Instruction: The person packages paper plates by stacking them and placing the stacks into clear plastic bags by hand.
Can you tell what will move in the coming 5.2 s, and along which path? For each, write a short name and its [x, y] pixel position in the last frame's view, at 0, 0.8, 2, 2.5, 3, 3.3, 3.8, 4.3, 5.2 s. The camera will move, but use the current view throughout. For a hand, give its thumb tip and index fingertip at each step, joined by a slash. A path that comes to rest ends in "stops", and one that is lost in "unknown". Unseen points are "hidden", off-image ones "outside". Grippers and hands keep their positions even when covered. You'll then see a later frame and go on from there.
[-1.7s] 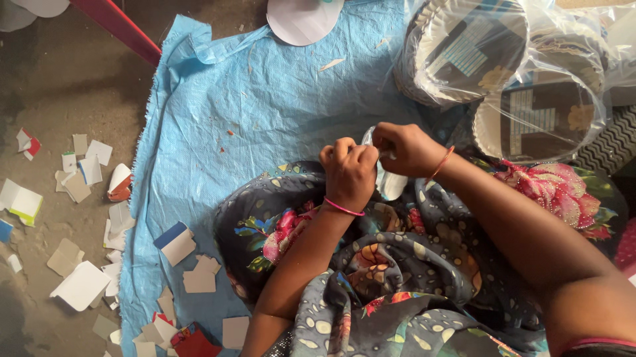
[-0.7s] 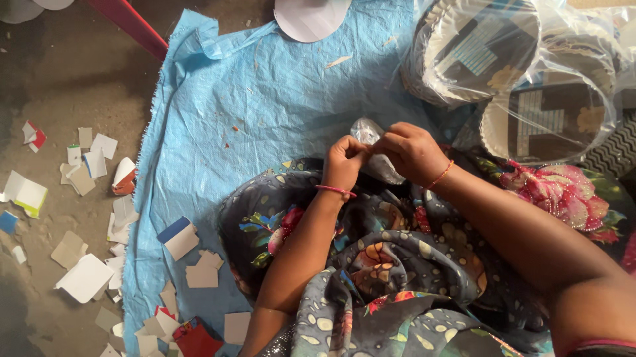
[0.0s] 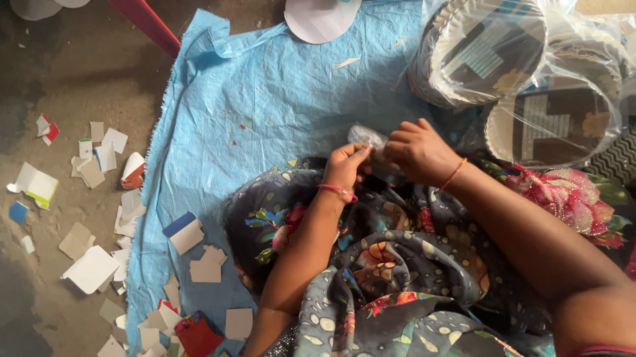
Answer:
small bagged stack of paper plates: [376, 151] [380, 164] [380, 173] [385, 152] [386, 151] [389, 152] stops
large bagged stack of paper plates: [489, 46] [489, 46] [489, 46] [489, 46] [478, 31] outside outside outside hidden
large bagged stack of paper plates: hidden hidden hidden hidden hidden [461, 29] [461, 29] [462, 24] outside
left hand: [370, 152]/[373, 157] [376, 145]/[372, 143] [372, 154]/[374, 150] [369, 143]/[360, 136] [369, 146]/[356, 129] [369, 146]/[357, 130] [367, 144]/[359, 133] stops
right hand: [391, 159]/[392, 155] [387, 147]/[385, 142] [383, 152]/[384, 148] [425, 114]/[433, 68] [454, 105]/[454, 65] [533, 45]/[524, 36] outside outside outside

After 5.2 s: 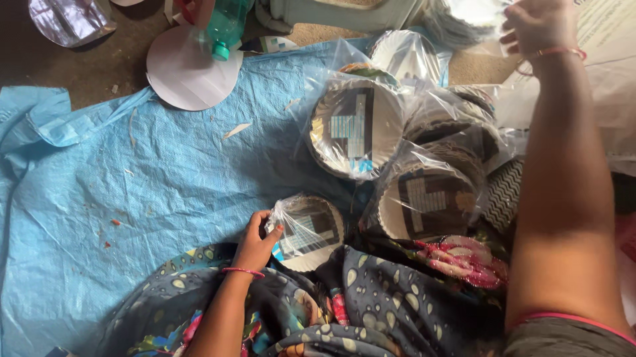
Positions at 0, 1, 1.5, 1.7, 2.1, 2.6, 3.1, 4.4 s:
large bagged stack of paper plates: [427, 200] [404, 216] [539, 11] outside [472, 4] outside hidden hidden
large bagged stack of paper plates: [356, 127] [356, 127] [356, 127] [356, 127] [356, 127] [356, 127] [437, 36] outside
right hand: [518, 4]/[517, 9] [415, 209]/[429, 182] [580, 28]/outside outside [489, 3]/outside [421, 52]/[417, 44] [484, 30]/[495, 4] [360, 100]/[363, 89]

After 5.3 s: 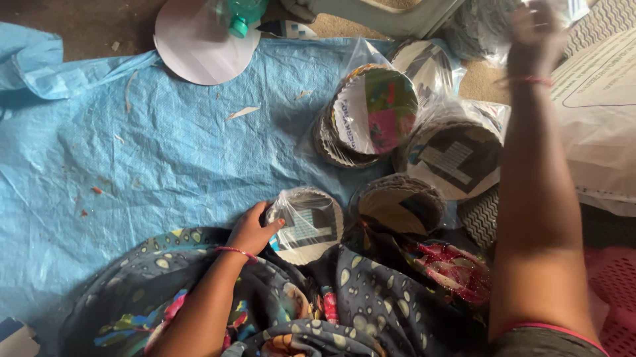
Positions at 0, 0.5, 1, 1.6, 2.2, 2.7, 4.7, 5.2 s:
bagged stack of cartoon-print plates: [517, 18] [524, 5] hidden hidden hidden hidden hidden hidden
bagged stack of green and pink plates: [375, 109] [406, 70] [576, 3] [531, 5] hidden hidden hidden hidden
large bagged stack of paper plates: [455, 157] [455, 157] [455, 157] [445, 149] outside [550, 1] hidden hidden
large bagged stack of paper plates: hidden hidden hidden hidden [453, 141] [450, 136] outside hidden
large bagged stack of paper plates: hidden hidden hidden hidden hidden hidden [495, 114] outside
right hand: [518, 22]/[515, 19] [436, 61]/[447, 50] [585, 16]/[622, 16] [463, 129]/[471, 117] outside [458, 123]/[471, 102] [545, 93]/[557, 83] outside

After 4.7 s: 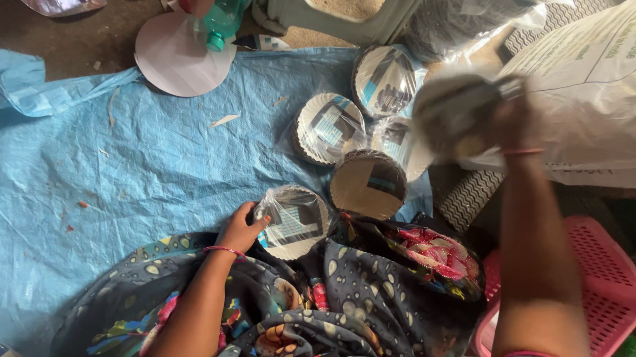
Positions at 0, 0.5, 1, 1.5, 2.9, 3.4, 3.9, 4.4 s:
large bagged stack of paper plates: [459, 116] [525, 2] [481, 13] [453, 14] hidden hidden hidden hidden
small bagged stack of paper plates: [401, 146] [401, 146] [401, 146] [401, 146] [401, 146] [409, 94] [402, 85] hidden
small bagged stack of paper plates: [368, 184] [368, 184] [368, 184] [368, 184] [368, 184] [368, 184] [379, 176] [404, 86]
right hand: [499, 95]/[508, 86] outside [483, 16]/outside [456, 24]/[464, 28] [454, 90]/[451, 82] [432, 102]/[441, 100] [391, 152]/[388, 136] [429, 99]/[430, 106]

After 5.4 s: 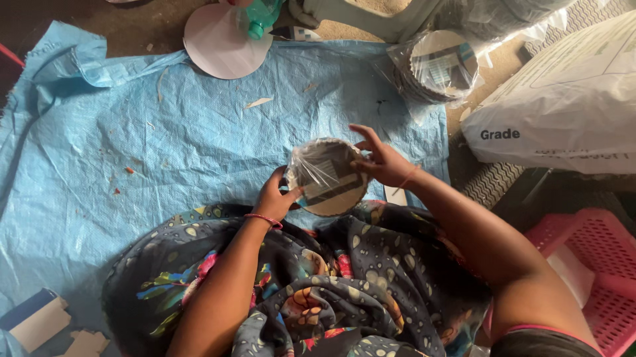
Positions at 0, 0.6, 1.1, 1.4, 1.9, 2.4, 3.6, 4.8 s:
small bagged stack of paper plates: [327, 177] [476, 73] stops
clear plastic bag: hidden hidden hidden [567, 273] [560, 271] [573, 255] [527, 246] [403, 183]
left hand: [300, 187]/[290, 166] [312, 195]/[304, 180] [319, 202]/[313, 188] [313, 199]/[307, 183] [313, 202]/[305, 186] [332, 213]/[329, 196] [343, 217]/[346, 200] [320, 196]/[319, 197]
right hand: [361, 160]/[358, 130] [492, 99]/[498, 96] [529, 243]/[520, 235] [547, 276]/[555, 273] [533, 278]/[539, 277] [587, 248]/[581, 243] [551, 232]/[535, 229] [474, 147]/[466, 157]

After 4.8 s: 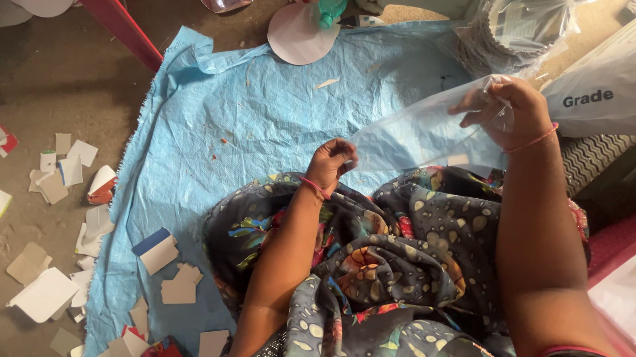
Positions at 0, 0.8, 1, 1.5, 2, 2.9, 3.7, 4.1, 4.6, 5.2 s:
clear plastic bag: [427, 129] [355, 162] [383, 131] [387, 151] [388, 214] [370, 140] [417, 184] [465, 229] [376, 186] [533, 210]
left hand: [351, 148]/[350, 150] [355, 151]/[359, 153] [341, 149]/[335, 155] [362, 150]/[369, 139] [339, 210]/[359, 200] [368, 125]/[361, 125] [363, 127]/[369, 125] [531, 289]/[544, 269] [396, 272]/[414, 270] [451, 237]/[477, 204]
right hand: [502, 85]/[492, 96] [375, 149]/[375, 152] [431, 106]/[432, 110] [398, 133]/[408, 132] [426, 185]/[436, 178] [346, 223]/[341, 200] [410, 82]/[403, 76] [363, 103]/[364, 96] [416, 55]/[413, 55] [500, 83]/[448, 112]

